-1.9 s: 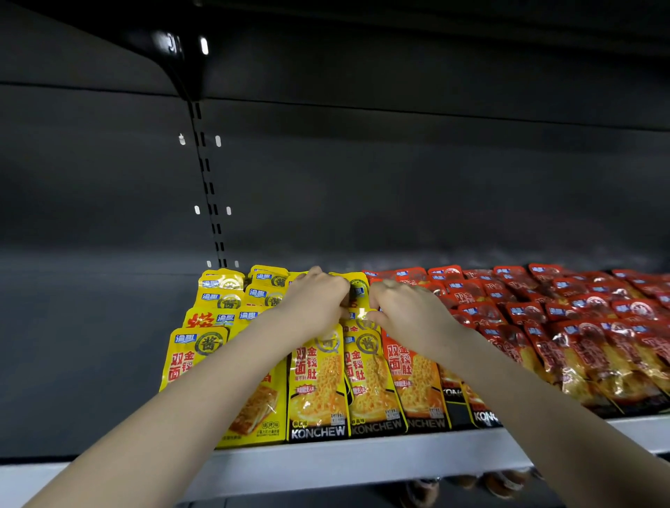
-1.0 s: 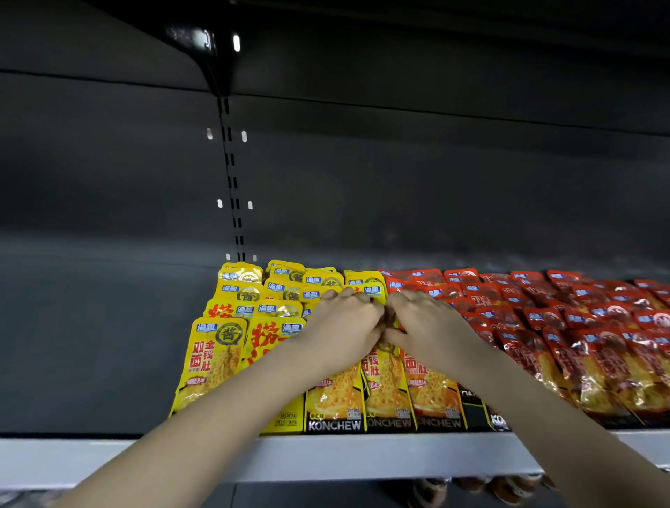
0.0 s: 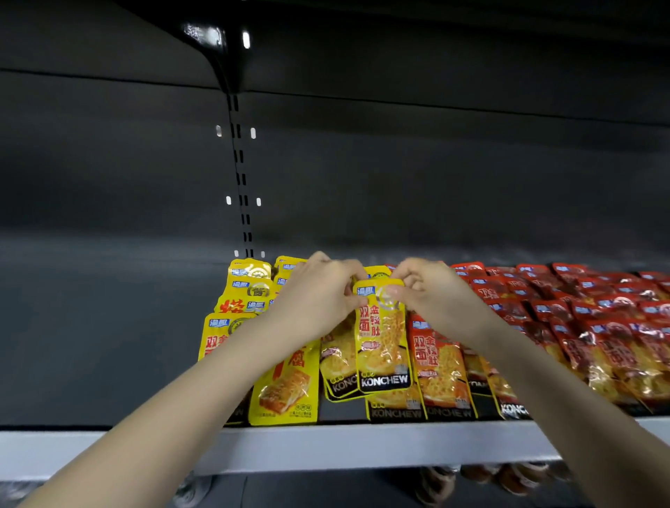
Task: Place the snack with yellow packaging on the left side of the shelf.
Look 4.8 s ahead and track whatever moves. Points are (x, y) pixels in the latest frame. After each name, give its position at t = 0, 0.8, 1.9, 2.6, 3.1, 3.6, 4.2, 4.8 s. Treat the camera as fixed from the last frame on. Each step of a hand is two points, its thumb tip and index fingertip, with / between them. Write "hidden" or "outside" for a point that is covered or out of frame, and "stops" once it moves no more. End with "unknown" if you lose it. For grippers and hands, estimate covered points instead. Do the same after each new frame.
yellow KONCHEW snack packet: (381, 335) (396, 366) (365, 357) stops
yellow KONCHEW snack packet: (341, 356) (342, 352) (330, 372) stops
yellow tofu snack packet: (287, 379) (287, 379) (287, 379) (287, 379) (260, 360) (271, 364) (279, 369) (279, 369)
left hand: (373, 293)/(371, 271) (353, 360)/(350, 285) (325, 288)/(325, 291) (283, 278)/(288, 279) (266, 290)/(274, 291) (272, 288)/(287, 289) (276, 278)/(289, 284) (265, 288)/(272, 282)
right hand: (382, 285)/(387, 287) (383, 300)/(380, 300) (343, 285)/(345, 293) (324, 287)/(327, 300) (302, 285)/(302, 294) (299, 288)/(291, 291) (323, 284)/(313, 289) (304, 298)/(302, 302)

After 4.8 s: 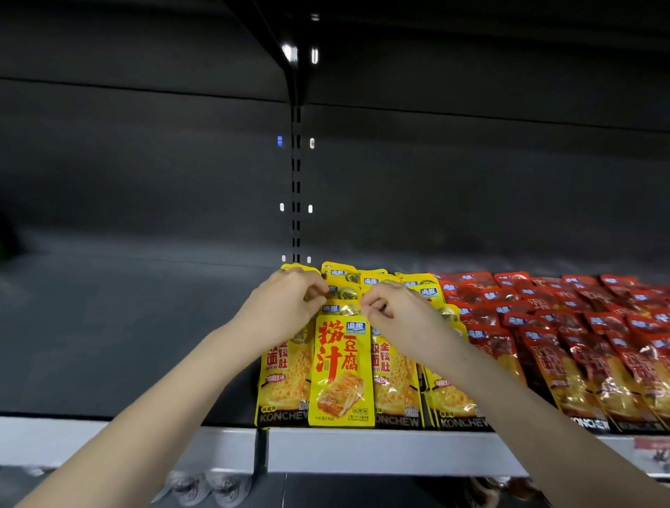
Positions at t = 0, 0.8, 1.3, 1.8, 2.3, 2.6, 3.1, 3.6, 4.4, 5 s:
yellow KONCHEW snack packet: (286, 375) (285, 372) (274, 373) stops
left hand: (325, 293)/(330, 287) (286, 321)/(276, 306) (279, 322)/(274, 305) (289, 297)/(281, 303) (281, 288)/(272, 308) (280, 283)/(271, 300) (277, 286)/(282, 294) (269, 289)/(276, 295) (275, 327)/(257, 346) (281, 321)/(264, 334)
right hand: (363, 304)/(360, 308) (292, 322)/(301, 313) (285, 322)/(291, 317) (305, 298)/(309, 295) (306, 289)/(313, 278) (309, 285)/(320, 292) (311, 280)/(319, 291) (310, 284)/(318, 289) (314, 302)/(326, 314) (318, 280)/(332, 296)

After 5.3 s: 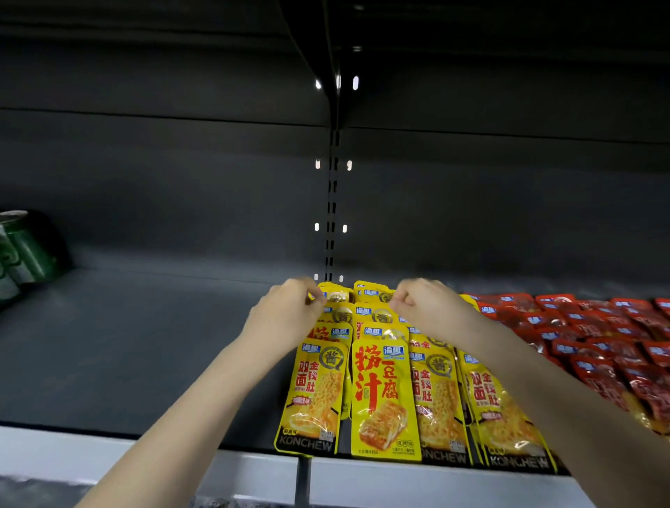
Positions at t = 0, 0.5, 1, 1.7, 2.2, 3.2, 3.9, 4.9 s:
left hand: (322, 293)/(324, 298) (355, 291)/(368, 290) (364, 288)/(362, 295) (372, 283)/(366, 281) (378, 325)/(376, 314) (406, 301)/(406, 294) (399, 288)/(402, 293) (428, 279)/(430, 279)
right hand: (391, 299)/(397, 308) (404, 298)/(399, 304) (393, 299)/(391, 304) (400, 289)/(398, 298) (390, 326)/(398, 336) (453, 308)/(447, 315) (438, 292)/(429, 300) (466, 281)/(459, 286)

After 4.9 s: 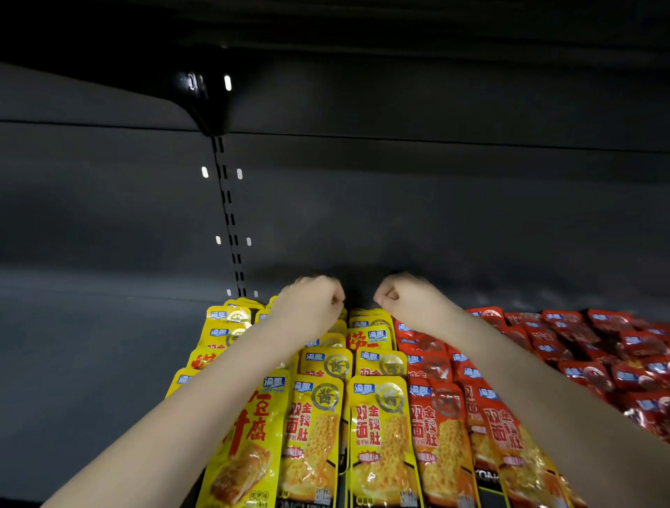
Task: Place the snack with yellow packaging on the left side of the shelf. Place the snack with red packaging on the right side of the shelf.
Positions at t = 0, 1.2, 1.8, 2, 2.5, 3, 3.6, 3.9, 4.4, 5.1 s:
left hand: (336, 295)/(343, 294) (378, 360)/(360, 342) (457, 354)/(451, 338) (486, 376)/(472, 355) (489, 401)/(480, 366) (466, 364)/(460, 342) (458, 352)/(452, 332) (451, 342)/(444, 329) (461, 334)/(453, 323) (587, 423)/(535, 363)
right hand: (382, 296)/(377, 301) (385, 359)/(392, 346) (485, 340)/(486, 348) (509, 382)/(504, 373) (489, 413)/(482, 373) (493, 376)/(487, 354) (506, 339)/(498, 350) (479, 338)/(468, 319) (479, 336)/(471, 315) (570, 411)/(557, 385)

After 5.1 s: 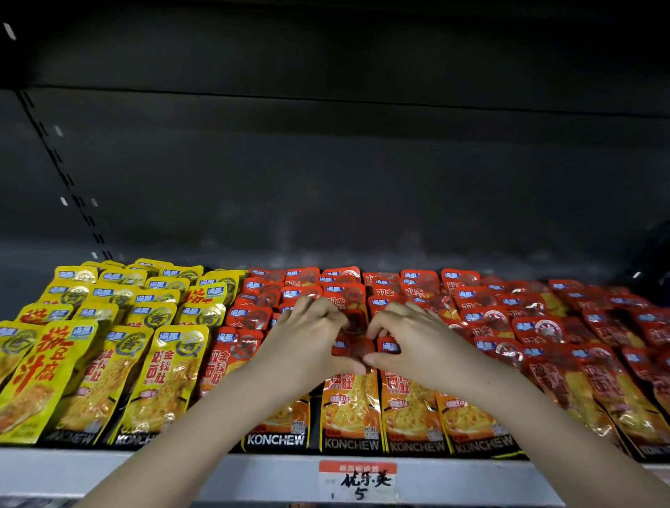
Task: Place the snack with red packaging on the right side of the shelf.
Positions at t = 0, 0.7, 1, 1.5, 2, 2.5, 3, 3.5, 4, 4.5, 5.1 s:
red KONCHEW snack packet: hidden hidden hidden hidden hidden hidden (445, 326) (449, 327) (452, 318) (568, 258) (577, 265)
left hand: (368, 363)/(351, 314) (341, 312)/(333, 285) (339, 310)/(336, 297) (419, 313)/(412, 302) (529, 375)/(500, 324) (500, 355)/(483, 321) (417, 315)/(407, 296) (434, 312)/(424, 316) (437, 295)/(441, 300) (543, 216)/(553, 219) (560, 228)/(560, 232)
right hand: (358, 353)/(361, 332) (349, 318)/(354, 299) (349, 317)/(357, 306) (433, 315)/(425, 310) (527, 361)/(523, 328) (532, 356)/(526, 332) (476, 314)/(466, 308) (455, 310)/(473, 325) (454, 303)/(466, 314) (572, 213)/(576, 217) (585, 226)/(593, 233)

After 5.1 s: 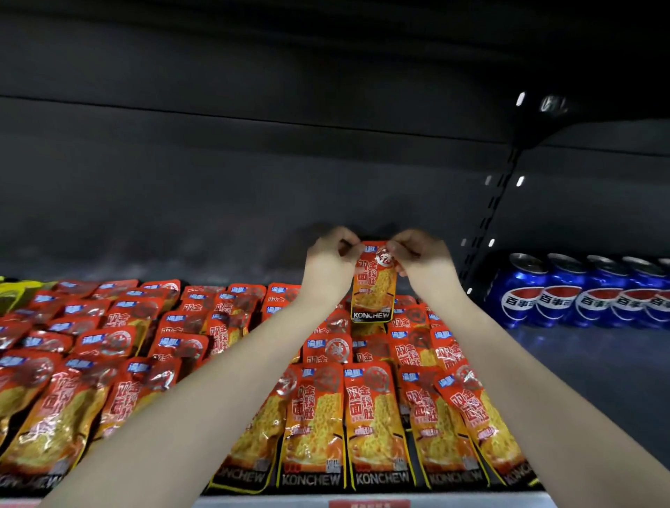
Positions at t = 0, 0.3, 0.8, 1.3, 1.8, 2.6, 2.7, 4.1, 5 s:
red KONCHEW snack packet: (374, 282) (372, 285) (364, 309) (368, 327) (368, 327) (368, 327) (368, 327) hidden hidden
left hand: (359, 244)/(357, 247) (357, 246)/(356, 250) (347, 279)/(345, 282) (348, 296)/(345, 302) (347, 292)/(344, 292) (337, 278)/(348, 273) (339, 285)/(350, 279) (368, 347)/(359, 332) (370, 376)/(358, 355)
right hand: (389, 242)/(388, 249) (386, 244)/(384, 250) (374, 278)/(370, 280) (379, 302)/(375, 310) (371, 300)/(376, 303) (384, 286)/(380, 294) (385, 289)/(381, 298) (376, 348)/(381, 334) (373, 368)/(375, 357)

